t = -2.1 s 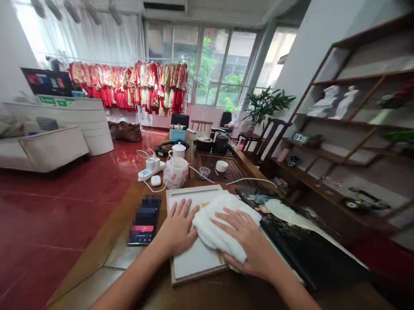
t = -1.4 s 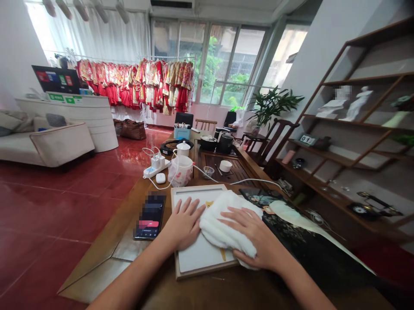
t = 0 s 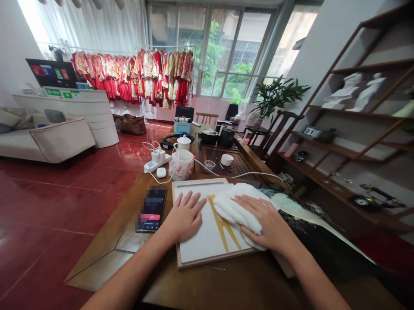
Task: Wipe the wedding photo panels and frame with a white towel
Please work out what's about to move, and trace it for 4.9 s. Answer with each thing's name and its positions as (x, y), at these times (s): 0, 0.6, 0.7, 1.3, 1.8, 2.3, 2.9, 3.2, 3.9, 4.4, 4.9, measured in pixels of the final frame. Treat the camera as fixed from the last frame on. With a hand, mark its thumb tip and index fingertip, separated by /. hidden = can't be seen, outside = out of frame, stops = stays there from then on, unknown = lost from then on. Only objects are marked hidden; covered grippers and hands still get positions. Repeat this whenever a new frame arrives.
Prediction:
white towel: (245, 213) (243, 209) (242, 209) (240, 212) (245, 210) (244, 213) (237, 216) (240, 214) (231, 213) (234, 209) (236, 214)
right hand: (242, 225)/(232, 201) (239, 219)/(231, 196) (237, 220)/(229, 197) (237, 227)/(226, 202) (241, 224)/(232, 201) (242, 227)/(233, 204) (237, 235)/(224, 208) (237, 232)/(226, 205) (233, 237)/(217, 209) (235, 228)/(222, 203) (238, 234)/(223, 208)

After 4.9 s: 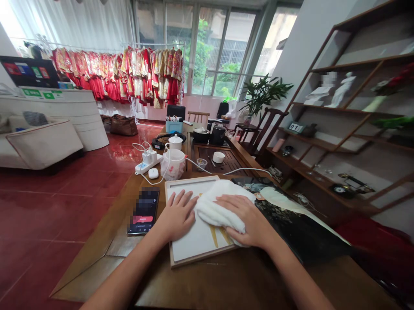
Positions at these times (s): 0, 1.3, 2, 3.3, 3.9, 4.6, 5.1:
white towel: (226, 209) (224, 213) (230, 208) (231, 207) (234, 205) (222, 214) (221, 215)
right hand: (229, 229)/(214, 205) (232, 237)/(213, 212) (228, 228)/(216, 204) (227, 225)/(217, 200) (227, 219)/(220, 197) (224, 240)/(209, 212) (226, 242)/(210, 214)

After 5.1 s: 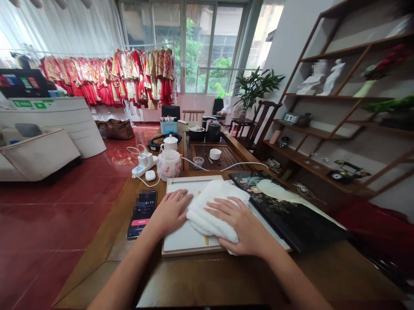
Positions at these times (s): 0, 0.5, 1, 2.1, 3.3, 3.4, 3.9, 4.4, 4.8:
white towel: (218, 212) (218, 215) (218, 212) (222, 194) (228, 191) (226, 196) (223, 204) (227, 206) (225, 214)
right hand: (223, 238)/(207, 211) (225, 242)/(207, 215) (224, 238)/(207, 211) (218, 211)/(209, 191) (222, 204)/(215, 187) (223, 210)/(213, 192) (228, 224)/(215, 205) (230, 227)/(217, 207) (231, 237)/(214, 215)

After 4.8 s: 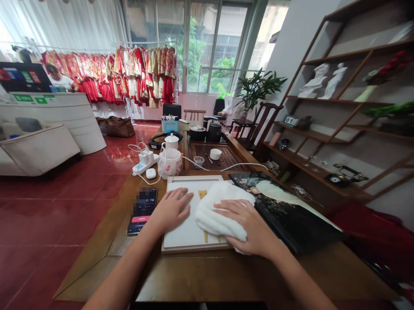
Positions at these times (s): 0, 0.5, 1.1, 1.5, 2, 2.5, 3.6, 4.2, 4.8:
white towel: (224, 213) (227, 207) (221, 207) (220, 208) (219, 208) (220, 209) (226, 198) (219, 197) (225, 195)
right hand: (229, 235)/(213, 213) (226, 227)/(213, 205) (220, 229)/(208, 206) (219, 228)/(209, 206) (219, 231)/(207, 208) (222, 231)/(209, 209) (221, 214)/(214, 196) (216, 215)/(208, 195) (220, 208)/(214, 190)

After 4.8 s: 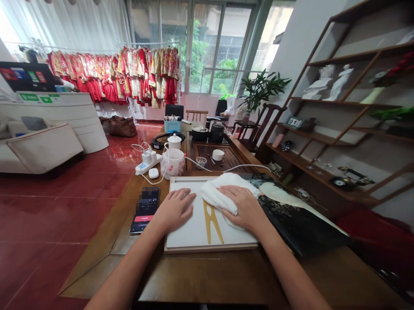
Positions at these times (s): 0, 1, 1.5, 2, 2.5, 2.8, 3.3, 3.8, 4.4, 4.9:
white towel: (229, 196) (233, 209) (224, 222) (221, 227) (210, 228) (216, 224) (240, 212) (226, 204) (218, 206) (225, 188)
right hand: (223, 210)/(217, 191) (229, 226)/(218, 203) (230, 249)/(211, 219) (228, 259)/(207, 229) (211, 270)/(191, 235) (217, 255)/(199, 225) (236, 224)/(228, 205) (222, 219)/(214, 200) (217, 228)/(204, 204) (216, 198)/(212, 182)

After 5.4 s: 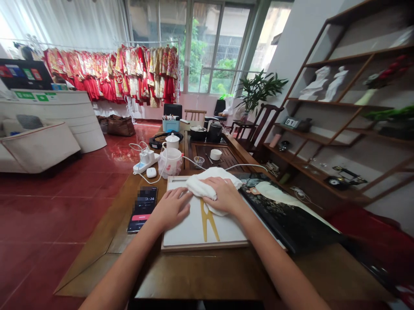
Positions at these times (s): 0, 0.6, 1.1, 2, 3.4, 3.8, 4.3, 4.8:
white towel: (213, 186) (236, 205) (235, 204) (240, 211) (234, 198) (241, 215) (220, 204) (223, 207)
right hand: (204, 197)/(199, 182) (228, 215)/(222, 199) (226, 213)/(220, 196) (226, 221)/(221, 200) (223, 209)/(218, 191) (230, 222)/(223, 202) (211, 224)/(201, 199) (220, 226)/(208, 203)

